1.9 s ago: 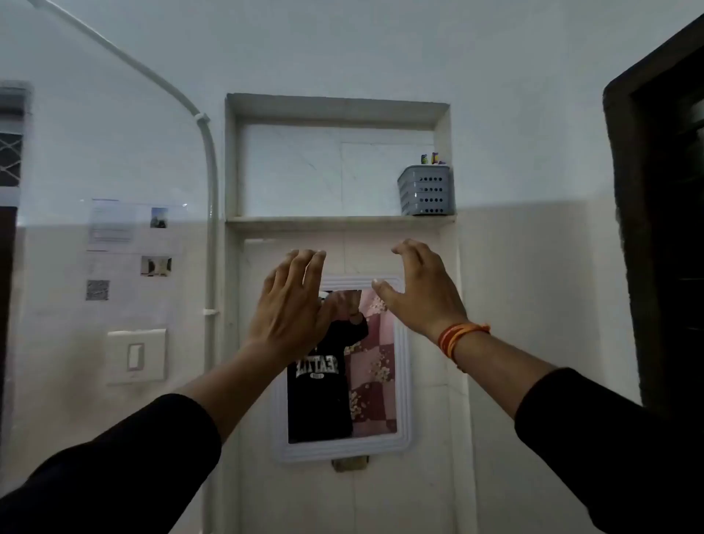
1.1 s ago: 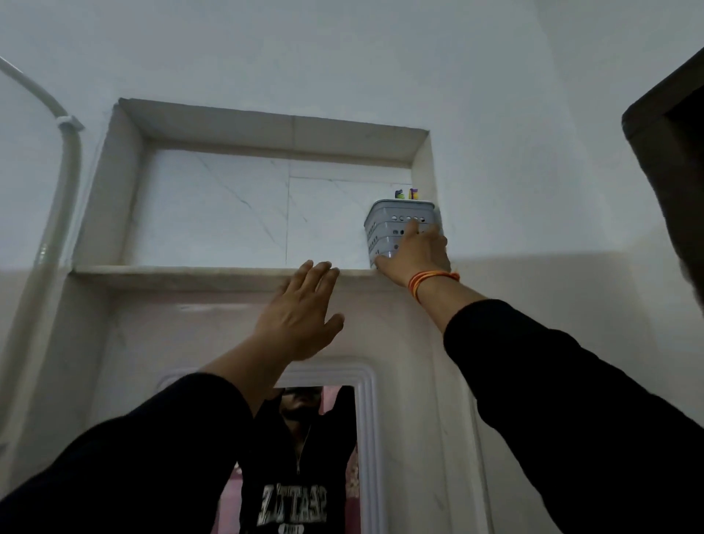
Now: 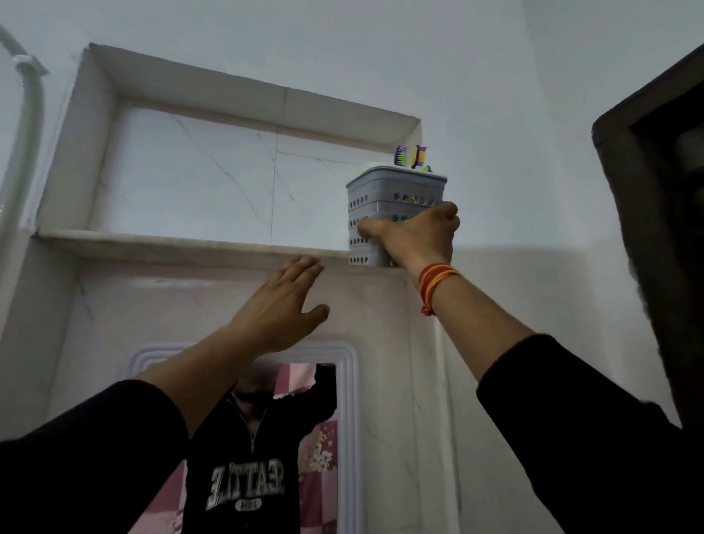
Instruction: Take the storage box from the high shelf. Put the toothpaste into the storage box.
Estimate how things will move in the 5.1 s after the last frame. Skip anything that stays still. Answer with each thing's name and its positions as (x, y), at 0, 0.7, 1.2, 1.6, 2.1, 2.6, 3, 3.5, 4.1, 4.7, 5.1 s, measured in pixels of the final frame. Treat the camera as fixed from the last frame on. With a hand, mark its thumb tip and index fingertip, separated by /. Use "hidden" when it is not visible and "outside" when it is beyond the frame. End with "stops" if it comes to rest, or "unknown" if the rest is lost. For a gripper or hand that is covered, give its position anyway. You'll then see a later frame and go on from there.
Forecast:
gray perforated storage box: (395, 215) outside outside outside outside outside outside outside outside outside outside
left hand: (328, 302)/(320, 257) outside outside outside outside outside outside outside outside outside outside
right hand: (360, 223)/(429, 211) outside outside outside outside outside outside outside outside outside outside

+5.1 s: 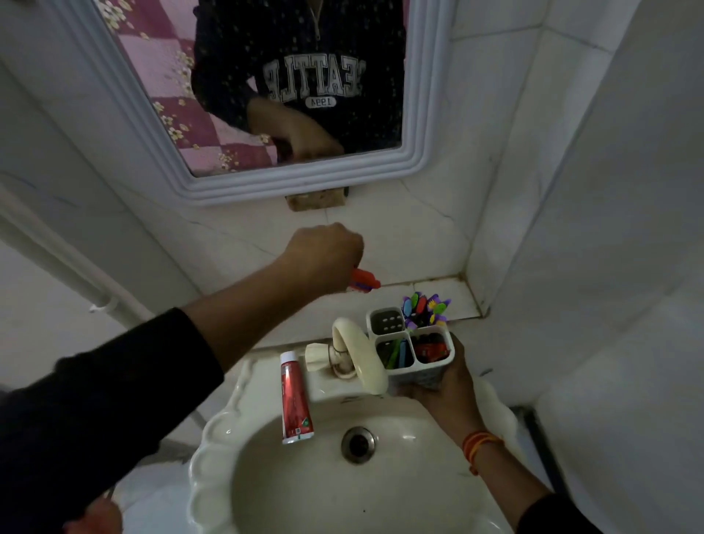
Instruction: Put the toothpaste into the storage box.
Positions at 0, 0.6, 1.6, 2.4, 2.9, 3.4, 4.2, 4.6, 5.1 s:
red toothpaste tube with white cap: (295, 399) (295, 399) (295, 399) (295, 399) (295, 405) (301, 322) (379, 322) stops
wide red printed toothpaste packet: (362, 281) (393, 346) (391, 355) stops
slim red toothpaste packet: (266, 324) (266, 324) (370, 300) (384, 327) (393, 338) stops
long red toothpaste packet: (260, 307) (260, 307) (260, 307) (260, 307) (260, 307) (253, 308) (240, 309) (274, 319) (373, 299)
left hand: (352, 280)/(349, 257) (398, 303)/(376, 312) (364, 304)/(365, 290) (394, 304)/(386, 304) (295, 383)/(288, 388) (314, 332)/(305, 306) (296, 312)/(290, 294) (283, 321)/(283, 312) (362, 303)/(370, 285)
right hand: (393, 398)/(424, 331) (411, 376)/(417, 343) (394, 381)/(413, 334) (391, 393)/(416, 335) (394, 391)/(416, 333) (396, 391)/(419, 335) (395, 388)/(415, 335) (398, 391)/(409, 342) (404, 380)/(414, 338)

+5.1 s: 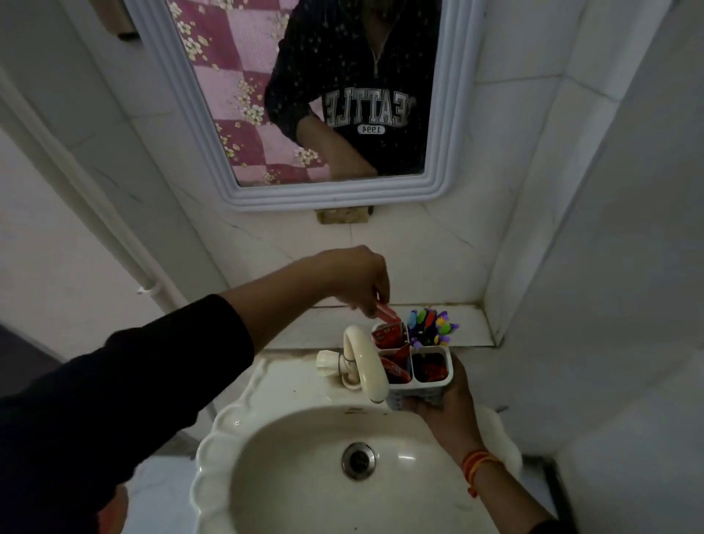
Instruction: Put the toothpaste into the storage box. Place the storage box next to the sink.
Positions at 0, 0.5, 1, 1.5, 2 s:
gray perforated storage box: (414, 363) (414, 366) (413, 365) (412, 365) (449, 315)
long red toothpaste packet: (385, 313) (410, 318) (390, 321) (385, 330) (421, 281)
left hand: (373, 314)/(384, 300) (412, 302)/(396, 309) (389, 313)/(390, 304) (392, 319)/(387, 313) (433, 254)/(415, 278)
right hand: (409, 398)/(422, 357) (412, 397)/(423, 358) (399, 397)/(425, 351) (400, 405)/(424, 354) (450, 349)/(465, 311)

